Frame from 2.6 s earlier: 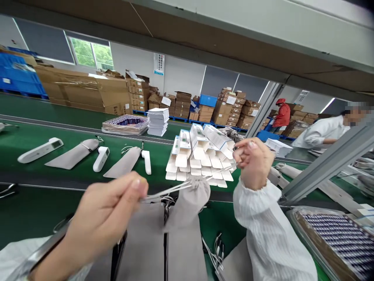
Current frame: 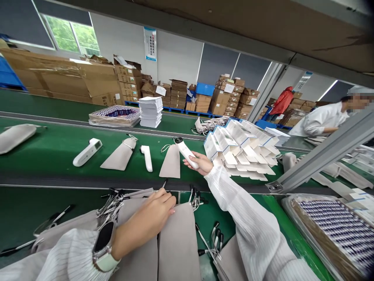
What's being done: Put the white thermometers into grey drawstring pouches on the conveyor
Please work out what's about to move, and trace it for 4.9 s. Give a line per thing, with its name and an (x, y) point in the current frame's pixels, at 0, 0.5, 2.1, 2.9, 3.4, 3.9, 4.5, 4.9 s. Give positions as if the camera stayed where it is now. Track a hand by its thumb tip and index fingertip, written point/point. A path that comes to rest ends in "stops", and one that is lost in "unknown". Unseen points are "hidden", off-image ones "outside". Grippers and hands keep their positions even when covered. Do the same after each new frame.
white thermometer: (187, 153) (191, 175) hidden hidden hidden hidden hidden hidden
grey drawstring pouch: (178, 244) (178, 244) (169, 235) (256, 170) stops
white thermometer: (147, 158) (147, 158) (147, 158) (196, 156) (207, 149) (194, 157) (178, 185) hidden
grey drawstring pouch: hidden hidden hidden (177, 254) (177, 254) (177, 254) (167, 246) (175, 230)
left hand: (174, 208)/(171, 217) (181, 214)/(173, 223) (154, 189)/(167, 190) (174, 206)/(177, 205) (176, 216)/(175, 217) (175, 224)/(171, 226) (172, 195)/(169, 200) (167, 198)/(155, 211)
right hand: (189, 157)/(189, 150) (187, 159)/(192, 143) (169, 221)/(152, 206) (199, 160)/(198, 153) (205, 153)/(210, 140) (193, 156)/(198, 133) (178, 174)/(175, 175) (192, 157)/(192, 162)

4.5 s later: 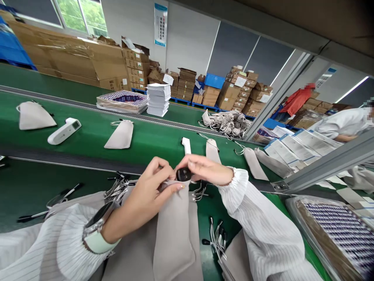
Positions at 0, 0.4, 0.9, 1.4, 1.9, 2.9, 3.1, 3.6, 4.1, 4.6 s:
grey drawstring pouch: (174, 230) (183, 216) (216, 158) (269, 167) stops
white thermometer: (186, 146) (186, 146) (186, 146) (208, 149) (213, 137) (192, 157) (187, 163) (189, 162) (195, 162) (193, 164)
grey drawstring pouch: hidden hidden (177, 244) (177, 244) (177, 244) (177, 244) (177, 244) (177, 244) (177, 244) (187, 243)
left hand: (179, 183)/(175, 187) (175, 185)/(161, 196) (182, 197)/(188, 191) (177, 205)/(177, 205) (179, 207)/(174, 207) (174, 201)/(177, 204) (172, 205)/(173, 205) (182, 204)/(177, 208) (183, 200)/(180, 208) (180, 198)/(180, 205)
right hand: (187, 163)/(183, 164) (201, 147)/(200, 153) (203, 152)/(203, 147) (207, 152)/(213, 145) (213, 137)/(211, 132) (185, 165)/(189, 149) (180, 172)/(182, 156) (184, 167)/(191, 151) (196, 152)/(205, 136) (196, 151)/(206, 135)

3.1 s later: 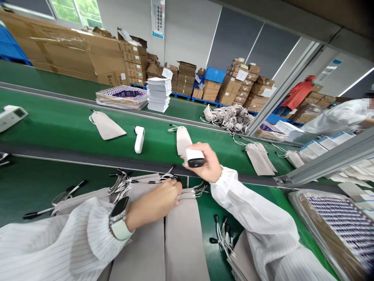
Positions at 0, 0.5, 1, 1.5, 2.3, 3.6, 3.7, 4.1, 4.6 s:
white thermometer: (195, 158) (196, 156) (202, 156) (202, 158) hidden hidden hidden hidden hidden
grey drawstring pouch: (185, 238) (185, 238) (185, 238) (196, 236) (205, 205) (297, 156) stops
white thermometer: (139, 139) (139, 139) (139, 139) (139, 139) (139, 139) (203, 135) (199, 142) (202, 149) (186, 166)
grey drawstring pouch: hidden hidden hidden hidden hidden (192, 232) (192, 232) (194, 232) (185, 221)
left hand: (176, 199)/(177, 199) (187, 198)/(181, 202) (187, 194)/(185, 202) (185, 193)/(184, 199) (181, 173)/(168, 191) (181, 195)/(180, 199) (183, 195)/(180, 199) (188, 191)/(181, 196) (179, 174)/(180, 178)
right hand: (185, 167)/(186, 151) (189, 161)/(195, 146) (201, 146)/(210, 130) (202, 146)/(210, 130) (207, 142)/(204, 149) (202, 138)/(212, 119) (197, 150)/(203, 129) (207, 144)/(213, 128) (190, 161)/(184, 165)

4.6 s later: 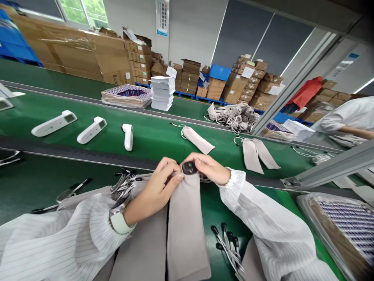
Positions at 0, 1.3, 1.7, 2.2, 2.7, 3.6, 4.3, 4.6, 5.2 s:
grey drawstring pouch: (187, 225) (224, 147) (220, 154) (316, 160) stops
white thermometer: (127, 137) (127, 137) (127, 137) (169, 139) (194, 122) hidden hidden hidden hidden
grey drawstring pouch: hidden (195, 237) (195, 237) (195, 237) (185, 229) (178, 228) (206, 174) (230, 155) (268, 160)
white thermometer: (92, 130) (92, 130) (92, 130) (92, 130) (92, 130) (92, 130) (92, 130) (92, 130) (203, 148)
left hand: (182, 175)/(182, 179) (188, 216)/(184, 223) (183, 195)/(186, 198) (184, 192)/(183, 200) (188, 186)/(184, 195) (180, 175)/(183, 178) (172, 175)/(171, 175) (139, 190)/(150, 185) (184, 184)/(178, 185)
right hand: (193, 161)/(186, 165) (225, 136)/(237, 131) (209, 144)/(210, 135) (172, 142)/(175, 133) (195, 129)/(204, 108) (188, 159)/(186, 179) (194, 170)/(190, 156) (229, 145)/(232, 141) (201, 147)/(203, 137)

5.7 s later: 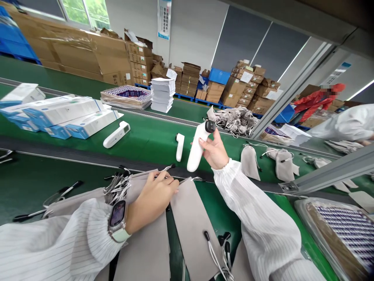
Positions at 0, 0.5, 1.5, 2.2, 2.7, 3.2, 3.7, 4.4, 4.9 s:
white thermometer: (199, 146) (172, 167) hidden hidden hidden hidden hidden hidden hidden
grey drawstring pouch: (195, 228) (176, 224) (182, 214) (270, 161) stops
white thermometer: (179, 147) (179, 147) (179, 147) (214, 150) (192, 152) (184, 158) hidden hidden hidden
grey drawstring pouch: hidden hidden hidden (177, 231) (173, 234) (165, 240) (131, 244) (163, 237) (234, 156)
stack of grey pouches: (145, 250) (145, 250) (145, 250) (176, 241) (169, 246) stops
left hand: (177, 188)/(175, 193) (173, 173)/(169, 175) (169, 168)/(164, 183) (173, 194)/(177, 189) (163, 193)/(163, 187) (168, 196)/(165, 201) (162, 185)/(151, 192) (143, 175)/(145, 195) (172, 222)/(185, 205)
right hand: (199, 140)/(207, 124) (181, 158)/(177, 167) (176, 215)/(171, 181) (211, 158)/(214, 147) (191, 160)/(198, 137) (185, 157)/(196, 133) (167, 180)/(178, 192) (181, 170)/(173, 158) (238, 142)/(247, 135)

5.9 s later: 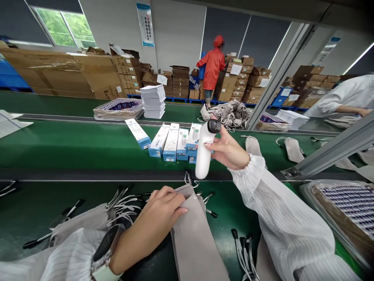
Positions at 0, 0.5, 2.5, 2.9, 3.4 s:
white thermometer: (205, 150) (191, 166) hidden hidden hidden
grey drawstring pouch: (196, 238) (189, 237) (162, 163) (149, 151) (149, 151)
left hand: (185, 209)/(182, 214) (181, 197)/(184, 204) (210, 270)/(221, 245) (186, 243)/(192, 229) outside
right hand: (207, 143)/(214, 116) (194, 160)/(186, 149) (172, 152)/(169, 149) (171, 170)/(167, 162) (171, 172)/(171, 167)

